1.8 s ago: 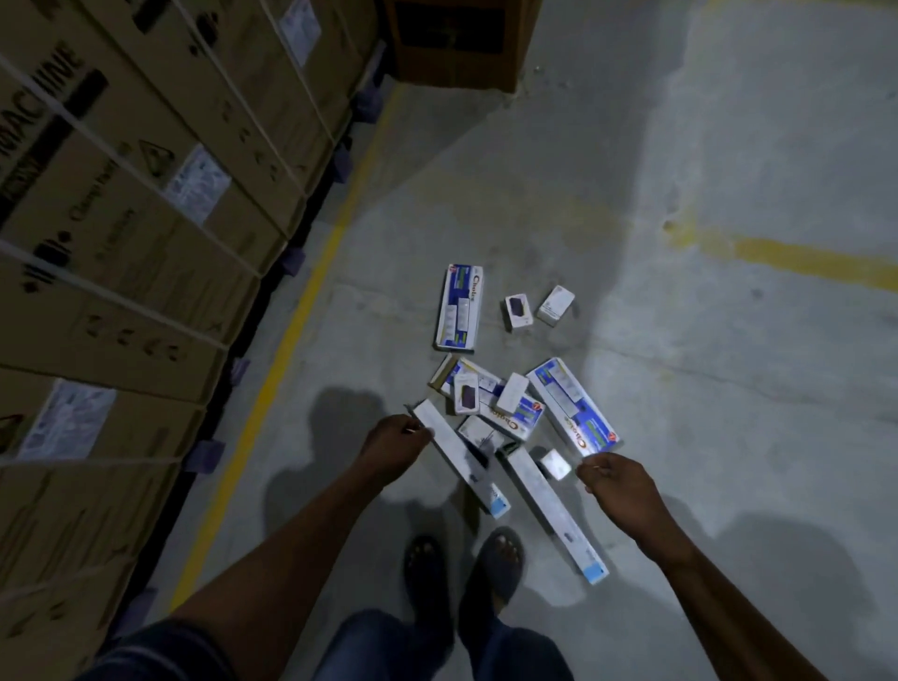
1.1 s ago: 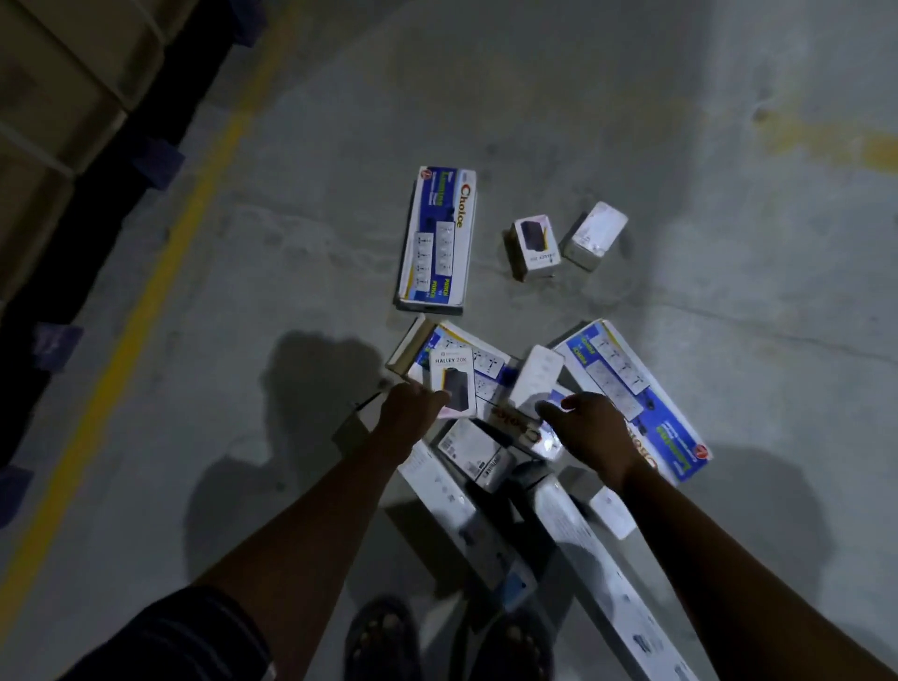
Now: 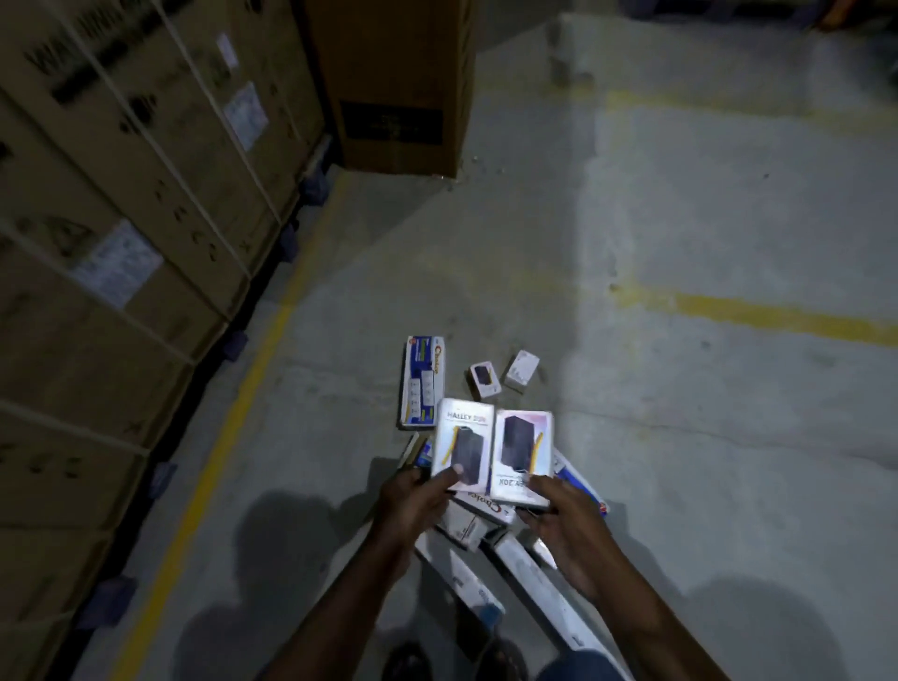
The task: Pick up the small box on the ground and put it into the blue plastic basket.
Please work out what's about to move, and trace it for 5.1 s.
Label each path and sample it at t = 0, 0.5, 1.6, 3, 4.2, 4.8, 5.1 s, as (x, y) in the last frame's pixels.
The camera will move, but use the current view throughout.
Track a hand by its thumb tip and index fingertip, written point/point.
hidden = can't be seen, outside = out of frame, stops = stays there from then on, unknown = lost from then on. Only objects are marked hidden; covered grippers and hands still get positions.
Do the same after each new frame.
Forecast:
small white Halley box with charger picture: (522, 456) outside hidden hidden hidden hidden hidden
left hand: (465, 473)/(461, 480) outside/(701, 645) unknown
right hand: (523, 485)/(516, 479) outside unknown

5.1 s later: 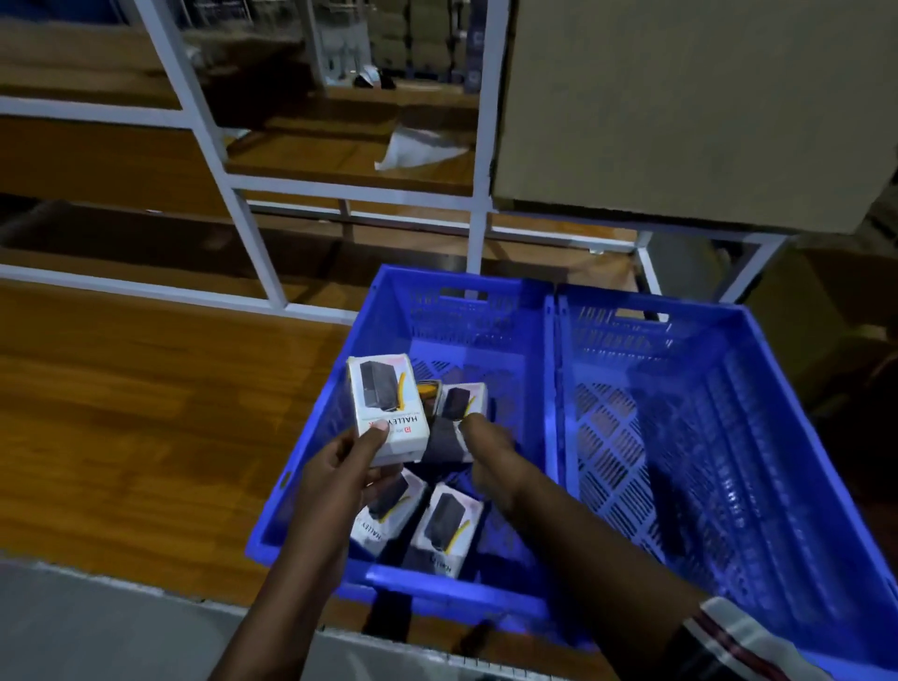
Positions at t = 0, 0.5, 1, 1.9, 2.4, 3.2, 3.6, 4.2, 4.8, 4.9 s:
small white Halley box with charger picture: (387, 407) (479, 421) (509, 522) (476, 511) (511, 572) hidden hidden hidden hidden hidden
small white Halley box with charger picture: (457, 418) (466, 426) (476, 434) (476, 434) (476, 434) hidden hidden hidden hidden hidden
left hand: (383, 427)/(389, 422) (476, 431)/(470, 434) (505, 527)/(469, 547) (484, 513)/(442, 528) outside outside unknown
right hand: (458, 417)/(463, 427) (519, 427)/(523, 444) (552, 444)/(554, 435) (543, 509)/(546, 496) outside unknown

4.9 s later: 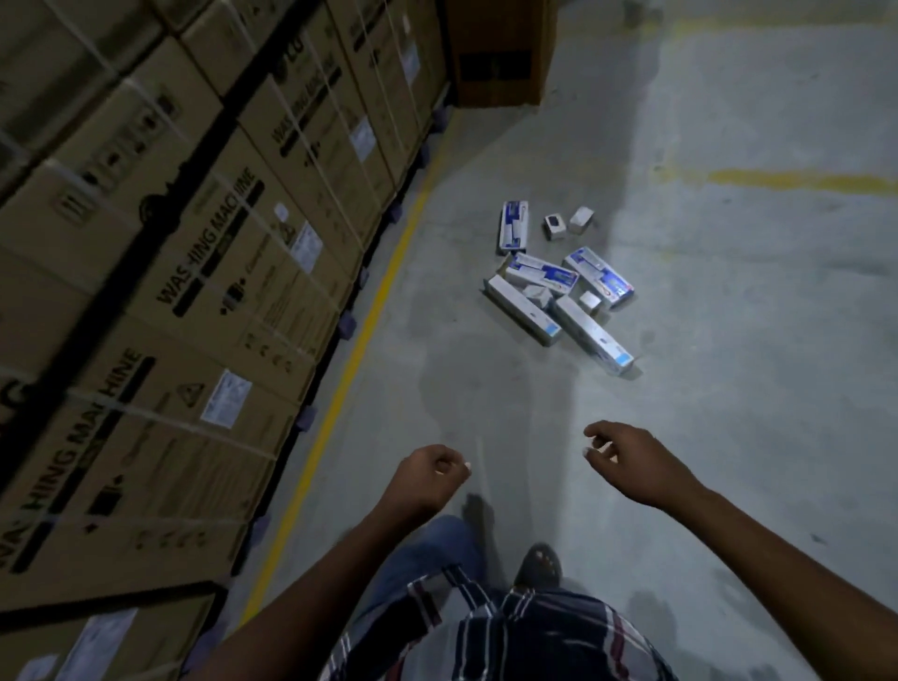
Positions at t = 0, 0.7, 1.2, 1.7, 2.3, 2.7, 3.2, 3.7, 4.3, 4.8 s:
small white Portronics box with barcode label: (537, 295) (537, 295) (537, 295) (537, 295) (537, 295) (532, 291) (550, 194) (595, 97) (648, 200) (696, 580)
small white Portronics box with barcode label: (589, 300) (589, 300) (589, 300) (589, 300) (589, 300) (578, 291) (591, 211) (628, 121) (613, 229) (675, 654)
left hand: (467, 465)/(461, 470) (477, 235)/(472, 247) (522, 182)/(515, 193) (544, 249)/(544, 251) (549, 287)/(552, 298) (540, 290)/(538, 299) (550, 205)/(549, 210) (577, 100)/(579, 115) (616, 188)/(619, 199) (656, 541)/(646, 540)
right hand: (586, 454)/(587, 439) (570, 246)/(572, 246) (581, 191)/(582, 195) (581, 236)/(584, 250) (584, 284)/(595, 293) (578, 284)/(588, 294) (601, 208)/(586, 224) (634, 125)/(625, 137) (653, 203)/(640, 242) outside

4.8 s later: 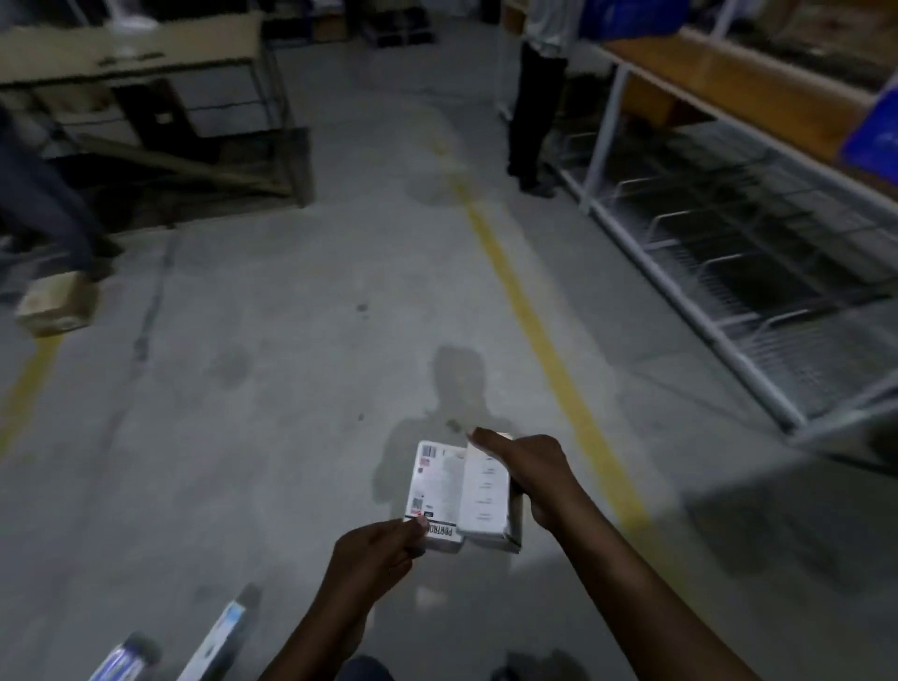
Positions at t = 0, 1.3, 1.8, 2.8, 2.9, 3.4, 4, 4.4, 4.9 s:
small white Portronics box with barcode label: (438, 491) (729, 245) (854, 184) outside outside outside outside outside outside
small white Portronics box with barcode label: (490, 491) (772, 222) outside outside outside outside outside stops
left hand: (427, 527)/(429, 533) (732, 252)/(732, 262) (851, 183)/(841, 197) outside outside outside outside outside outside
right hand: (469, 435)/(494, 462) (782, 225)/(764, 248) outside/(896, 200) outside outside outside outside outside outside

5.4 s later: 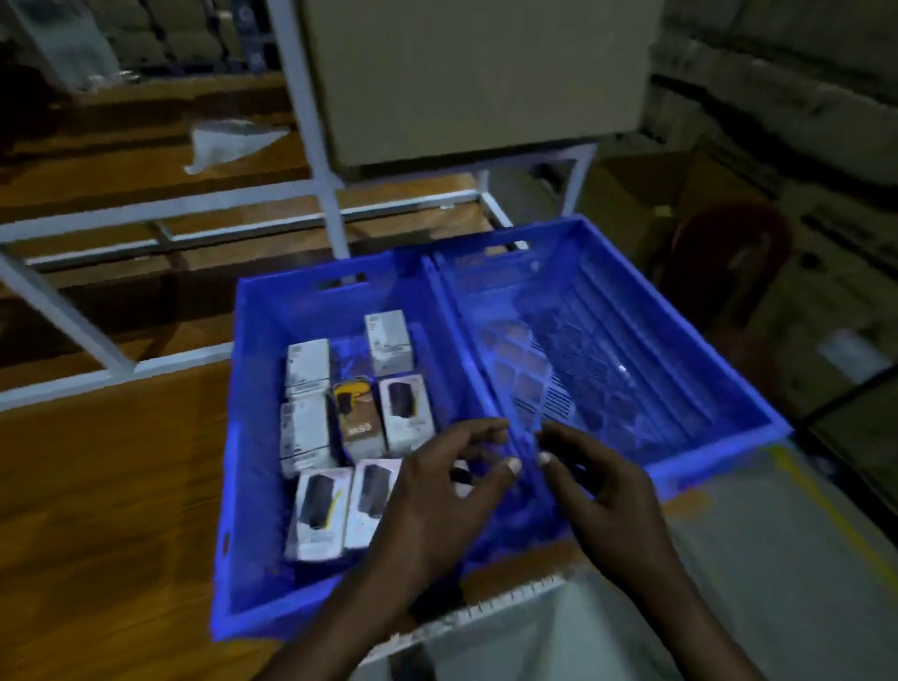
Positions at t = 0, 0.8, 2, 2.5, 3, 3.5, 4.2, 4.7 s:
left hand: (509, 460)/(504, 427) outside unknown
right hand: (541, 462)/(540, 435) outside unknown

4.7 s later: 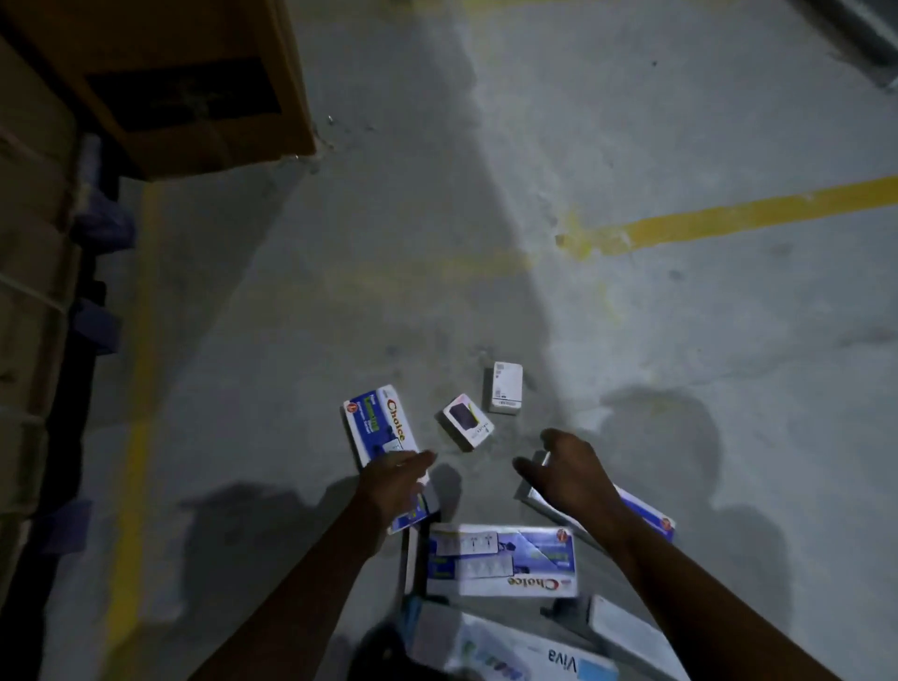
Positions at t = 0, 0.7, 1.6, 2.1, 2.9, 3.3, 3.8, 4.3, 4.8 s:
small white Halley box with charger picture: (467, 421) (464, 415) (439, 451) (749, 644) hidden hidden hidden hidden hidden
small white Portronics box with barcode label: (507, 386) (507, 386) (493, 431) outside hidden hidden hidden hidden hidden
left hand: (437, 458)/(430, 468) (451, 431)/(459, 432) (447, 455)/(441, 456) outside unknown
right hand: (514, 461)/(538, 462) (467, 417)/(460, 424) (488, 436)/(490, 443) outside unknown

